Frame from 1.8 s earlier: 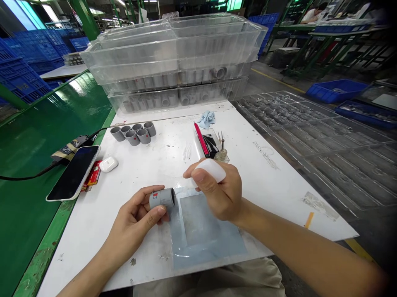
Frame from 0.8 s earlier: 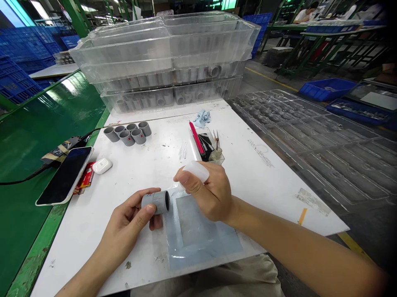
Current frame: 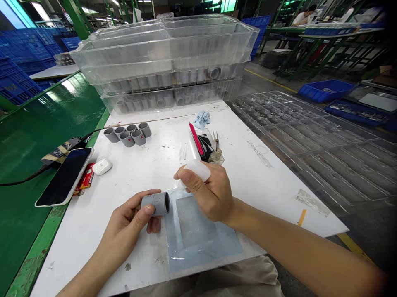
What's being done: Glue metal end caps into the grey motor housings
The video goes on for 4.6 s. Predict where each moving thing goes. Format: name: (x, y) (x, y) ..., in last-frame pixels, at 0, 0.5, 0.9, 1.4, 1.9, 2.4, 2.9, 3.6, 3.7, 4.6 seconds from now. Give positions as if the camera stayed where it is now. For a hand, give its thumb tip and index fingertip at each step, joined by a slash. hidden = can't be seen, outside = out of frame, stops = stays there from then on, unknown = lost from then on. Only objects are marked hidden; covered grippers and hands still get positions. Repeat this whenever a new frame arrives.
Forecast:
white glue bottle: (195, 172) (204, 172) (198, 172) (196, 172) (194, 173) (194, 175) (196, 171) (196, 172) (195, 172) (191, 173)
left hand: (154, 199)/(162, 193) (154, 199)/(158, 191) (158, 204)/(154, 191) (158, 204)/(155, 191) (157, 205)/(154, 191) (159, 207)/(155, 193) (158, 207)/(153, 203) (158, 208)/(153, 205) (158, 209)/(153, 205) (161, 210)/(155, 199)
right hand: (181, 171)/(180, 187) (190, 172)/(195, 194) (181, 172)/(188, 192) (181, 170)/(182, 186) (180, 171)/(177, 184) (180, 171)/(178, 188) (182, 169)/(181, 186) (181, 171)/(183, 189) (181, 169)/(180, 185) (178, 170)/(178, 189)

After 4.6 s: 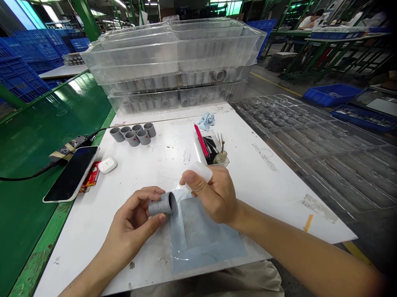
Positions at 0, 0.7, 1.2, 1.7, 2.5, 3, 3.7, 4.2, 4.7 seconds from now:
white glue bottle: (197, 174) (205, 169) (201, 170) (199, 171) (198, 170) (257, 125) hidden hidden (252, 135)
light blue wiping cloth: (207, 120) (207, 120) (207, 120) (207, 120) (207, 120) (207, 120) (207, 120) (207, 116) (211, 212)
right hand: (185, 171)/(183, 190) (193, 166)/(185, 179) (189, 166)/(182, 178) (187, 167)/(182, 183) (187, 165)/(183, 181) (251, 127)/(254, 108) (258, 118)/(261, 109) (205, 112)/(206, 111) (202, 205)/(201, 207)

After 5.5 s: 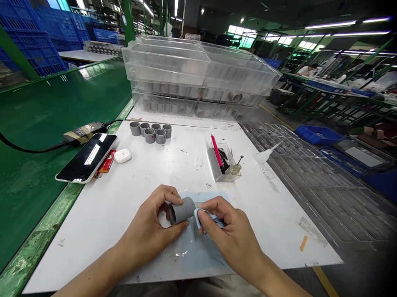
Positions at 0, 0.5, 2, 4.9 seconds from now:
light blue wiping cloth: (207, 219) (204, 217) (205, 224) (220, 134)
left hand: (181, 220)/(179, 206) (179, 217)/(178, 209) (180, 222)/(183, 216) (182, 216)/(178, 198)
right hand: (200, 211)/(198, 215) (198, 208)/(197, 215) (200, 213)/(199, 217) (253, 202)/(255, 205)

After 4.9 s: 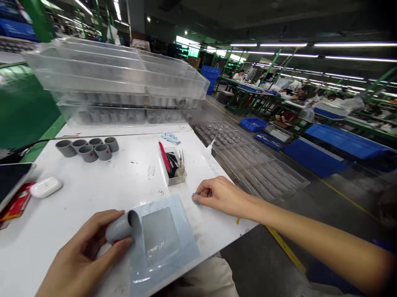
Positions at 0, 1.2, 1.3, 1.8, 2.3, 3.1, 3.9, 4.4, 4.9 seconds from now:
grey motor housing: (122, 228) (129, 230) (128, 230) (120, 223) (115, 221) (116, 225) (116, 226) (116, 226) (126, 217)
round metal end cap: (196, 198) (190, 202) (189, 201) (143, 213) (135, 214) (133, 216) (132, 217) (131, 220) (142, 213)
left hand: (125, 236)/(123, 217) (130, 240)/(124, 220) (130, 239)/(124, 219) (123, 230)/(120, 212) (114, 220)/(119, 208) (112, 221)/(121, 211) (113, 221)/(121, 211) (113, 221)/(121, 211) (124, 213)/(126, 199)
right hand: (196, 196)/(200, 197) (199, 203)/(195, 195) (195, 204)/(192, 196) (156, 213)/(144, 207) (148, 216)/(135, 208) (146, 218)/(135, 209) (146, 219)/(134, 211) (142, 222)/(132, 212) (148, 216)/(147, 216)

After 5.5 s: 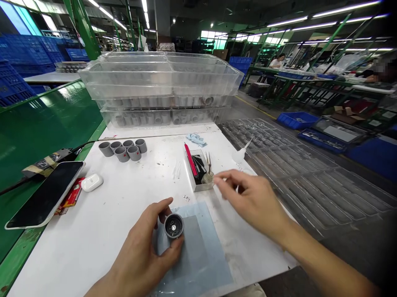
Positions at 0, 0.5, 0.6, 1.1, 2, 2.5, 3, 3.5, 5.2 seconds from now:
grey motor housing: (174, 226) (173, 224) (171, 222) (170, 221) (179, 238) (180, 236) (179, 237) (180, 236) hidden
thin metal applicator rod: (210, 169) (225, 161) (235, 160) (177, 207) (221, 164) (237, 172) (188, 224) (230, 175) hidden
left hand: (175, 232)/(172, 202) (171, 233)/(167, 206) (170, 232)/(166, 204) (170, 232)/(164, 203) (170, 244)/(179, 218) (171, 245)/(179, 218) (173, 241)/(178, 217) (172, 240)/(177, 217) unknown
right hand: (213, 183)/(212, 184) (231, 157)/(233, 156) (237, 161)/(240, 158) (179, 207)/(174, 207) (224, 160)/(225, 162) (237, 181)/(234, 174) (190, 224)/(186, 229) (239, 172)/(238, 172) (235, 154)/(236, 154)

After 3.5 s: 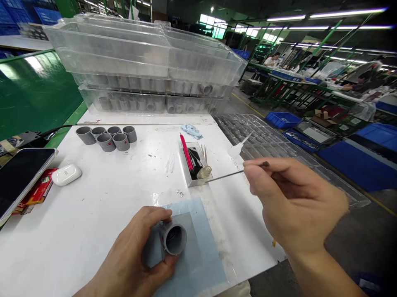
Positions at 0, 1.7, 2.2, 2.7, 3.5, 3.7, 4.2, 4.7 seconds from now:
grey motor housing: (121, 142) (121, 142) (121, 142) (121, 142) (144, 223) (136, 217) (137, 223) (137, 226)
white glue bottle: (236, 151) (238, 148) (237, 147) (240, 147) (307, 124) (249, 163) (226, 192) (201, 199)
thin metal applicator rod: (237, 172) hidden hidden hidden (216, 166) stops
right hand: (248, 169)/(248, 169) (231, 148)/(232, 148) (231, 148)/(231, 148) (236, 150)/(234, 145) (289, 130)/(299, 112) (228, 165)/(252, 117) (211, 196)/(193, 194) (189, 200)/(177, 210)

